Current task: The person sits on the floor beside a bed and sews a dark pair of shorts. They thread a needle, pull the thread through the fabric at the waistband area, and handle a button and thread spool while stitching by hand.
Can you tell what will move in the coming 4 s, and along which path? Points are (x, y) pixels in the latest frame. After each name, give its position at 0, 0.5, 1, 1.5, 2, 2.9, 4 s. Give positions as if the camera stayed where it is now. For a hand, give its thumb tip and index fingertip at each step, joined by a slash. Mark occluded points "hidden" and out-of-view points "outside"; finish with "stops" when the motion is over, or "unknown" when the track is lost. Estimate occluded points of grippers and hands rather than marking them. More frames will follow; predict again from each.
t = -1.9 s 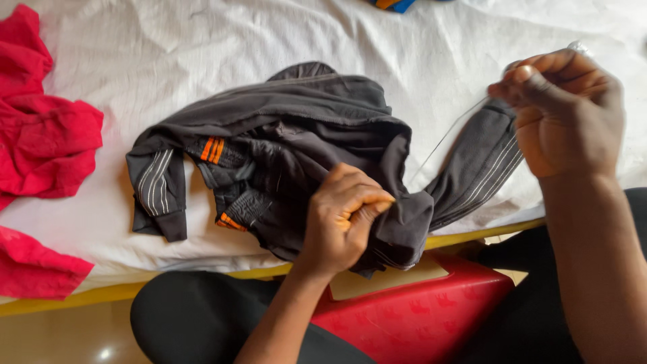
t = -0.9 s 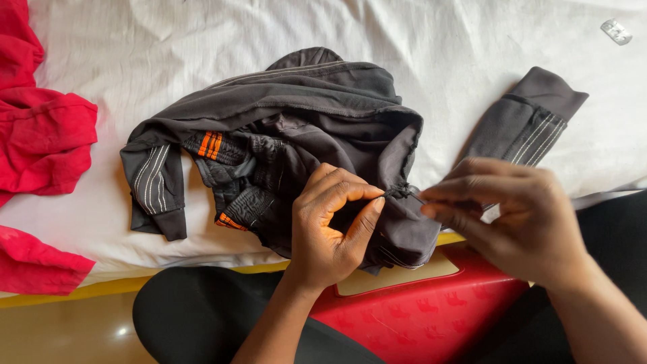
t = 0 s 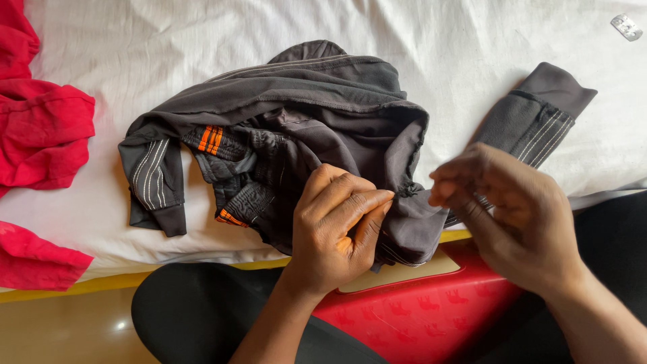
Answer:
dark trousers with white and orange stripes: (313, 148) (322, 148) (320, 149) (318, 148) (320, 149) (325, 151) (328, 153)
sewing needle with thread: (418, 234) (439, 278) (491, 215) (541, 155) (586, 58) (410, 171) (514, 62)
left hand: (389, 198)/(387, 194) (388, 209)/(390, 198) (366, 198)/(359, 191) (360, 200)/(366, 199) (372, 204)/(377, 199) (373, 199)/(369, 197) (380, 209)/(382, 199)
right hand: (447, 203)/(439, 188) (412, 242)/(407, 220) (474, 198)/(426, 194) (511, 156)/(490, 155) (528, 104)/(535, 58) (424, 152)/(421, 145) (499, 82)/(492, 73)

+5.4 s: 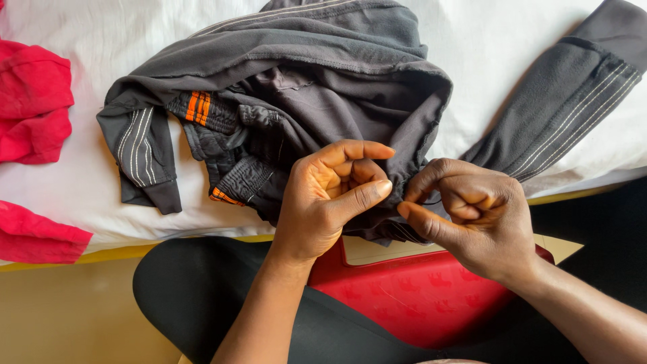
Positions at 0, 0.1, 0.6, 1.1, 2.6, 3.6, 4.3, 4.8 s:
dark trousers with white and orange stripes: (313, 111) (314, 111) (315, 112) (309, 109) (347, 178) (359, 184) (359, 186) (371, 193)
left hand: (386, 187)/(389, 153) (383, 180)/(391, 152) (395, 176)/(383, 152) (389, 158)/(374, 127) (341, 104)/(354, 98) (374, 127)/(390, 123) (391, 146)/(382, 147) (395, 138)/(392, 138)
right hand: (406, 212)/(479, 217) (408, 204)/(458, 214) (412, 197)/(445, 208) (413, 195)/(476, 217) (550, 131)/(572, 132) (517, 63)/(494, 80) (529, 82)/(530, 61) outside

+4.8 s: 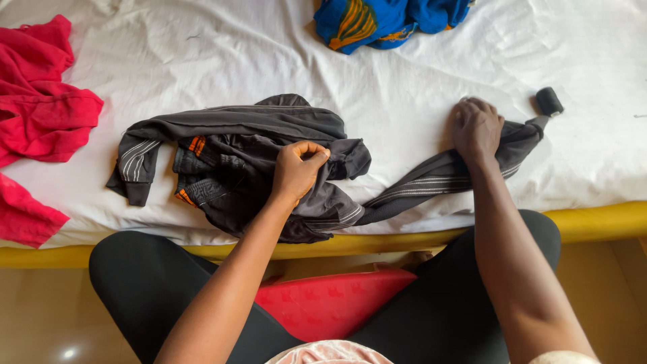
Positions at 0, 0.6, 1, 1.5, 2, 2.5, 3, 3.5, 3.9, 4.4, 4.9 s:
dark trousers with white and orange stripes: (313, 182) (311, 184) (311, 184) (304, 176) (314, 179) (316, 174) (298, 179) stops
sewing needle with thread: hidden hidden hidden hidden hidden hidden hidden (277, 99) (248, 119) (232, 159) hidden
razor blade: (451, 123) (421, 165) (442, 170) (467, 155) (498, 128) (363, 178) (312, 202) (308, 196) (304, 193) (218, 219) (198, 212)
left hand: (327, 152)/(327, 155) (314, 141)/(316, 141) (305, 139)/(300, 132) (277, 155)/(267, 146) (303, 120)/(296, 116) (323, 121)/(324, 124) (300, 114)/(305, 115) (290, 108)/(288, 111) (272, 130)/(273, 130) (271, 148)/(278, 147) (276, 152)/(275, 150)
right hand: (460, 113)/(462, 100) (417, 142)/(420, 129) (433, 148)/(438, 134) (455, 145)/(459, 117) (498, 122)/(511, 98) (387, 149)/(386, 134) (346, 166)/(346, 154) (347, 161)/(349, 151) (352, 155)/(354, 147) (329, 153)/(333, 139) (298, 148)/(305, 137)

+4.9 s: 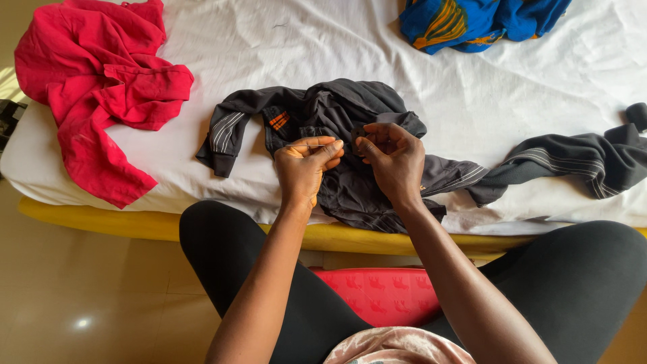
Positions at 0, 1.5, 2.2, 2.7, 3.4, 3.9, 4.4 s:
dark trousers with white and orange stripes: (349, 172) (349, 172) (368, 178) (370, 173) (368, 176) (365, 169) (365, 169)
sewing needle with thread: hidden (349, 146) (426, 123) (409, 111) hidden hidden (407, 97)
razor blade: (358, 140) (371, 147) (441, 116) (412, 132) (426, 112) (436, 109) (445, 121)
left hand: (337, 141)/(335, 139) (335, 139)/(299, 126) (418, 128)/(419, 130) (405, 106)/(408, 105) (414, 109)/(408, 113) (421, 116)/(416, 122) (405, 99)/(400, 102)
right hand: (359, 139)/(365, 130) (374, 147)/(374, 146) (447, 110)/(444, 113) (423, 141)/(421, 133) (437, 112)/(448, 106) (448, 108)/(466, 110) (454, 123)/(462, 115)

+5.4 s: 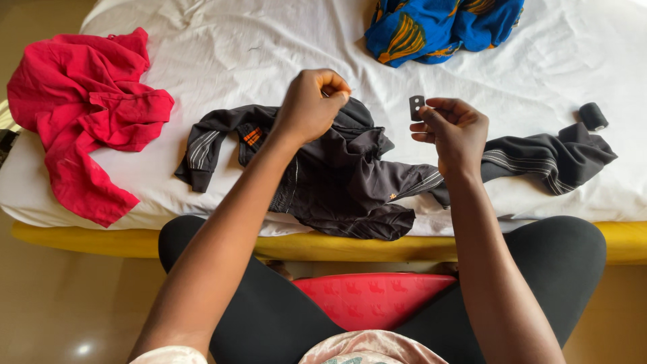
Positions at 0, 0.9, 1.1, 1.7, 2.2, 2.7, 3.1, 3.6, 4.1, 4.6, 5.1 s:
dark trousers with white and orange stripes: (339, 174) (339, 174) (339, 174) (307, 158) (300, 174) (296, 193) (297, 168) (324, 158) stops
razor blade: (418, 107) (435, 120) stops
left hand: (345, 94)/(345, 96) (412, 76)/(400, 66) (346, 73)/(347, 74) (355, 169)/(354, 167) (364, 148)/(365, 137) (360, 151)/(365, 148) (367, 145)/(372, 143) (352, 136)/(359, 132) (342, 133)/(348, 132) (321, 127)/(328, 127) (327, 125)/(335, 124)
right hand: (423, 109)/(426, 103) (443, 129)/(451, 118) (424, 133)/(425, 121) (360, 138)/(358, 133) (369, 128)/(371, 115) (376, 134)/(378, 124) (377, 131)/(377, 123) (380, 130)/(378, 128) (353, 148)/(352, 143) (390, 130)/(386, 131) (381, 137)/(377, 137)

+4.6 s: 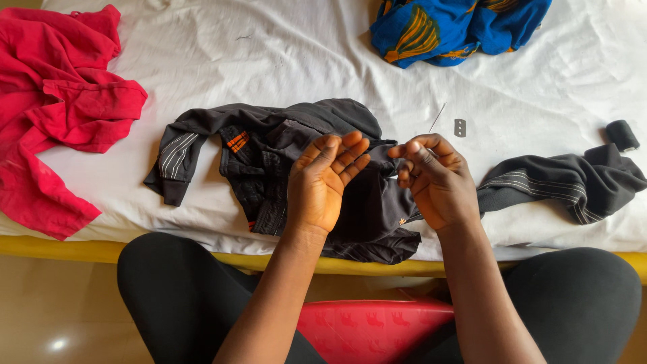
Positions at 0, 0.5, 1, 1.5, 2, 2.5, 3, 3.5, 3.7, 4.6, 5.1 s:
dark trousers with white and orange stripes: (339, 197) (339, 197) (339, 197) (339, 197) (348, 214) (364, 205) (367, 210) (355, 199) (355, 197) (356, 211) (352, 211)
left hand: (331, 141)/(340, 141) (340, 140)/(350, 138) (393, 131)/(395, 126) (393, 151)/(392, 153) (396, 162)/(400, 155) (387, 152)/(399, 150) (398, 138)/(402, 138) (343, 134)/(347, 136) (344, 137)/(348, 137) (409, 140)/(407, 139) (413, 141)/(410, 133)
right hand: (415, 147)/(410, 147) (404, 155)/(399, 153) (399, 156)/(392, 154) (410, 150)/(402, 146) (417, 148)/(407, 151) (406, 164)/(406, 153) (407, 151)/(412, 143) (412, 175)/(414, 175) (425, 161)/(420, 161) (414, 148)/(404, 134) (410, 150)/(400, 149)

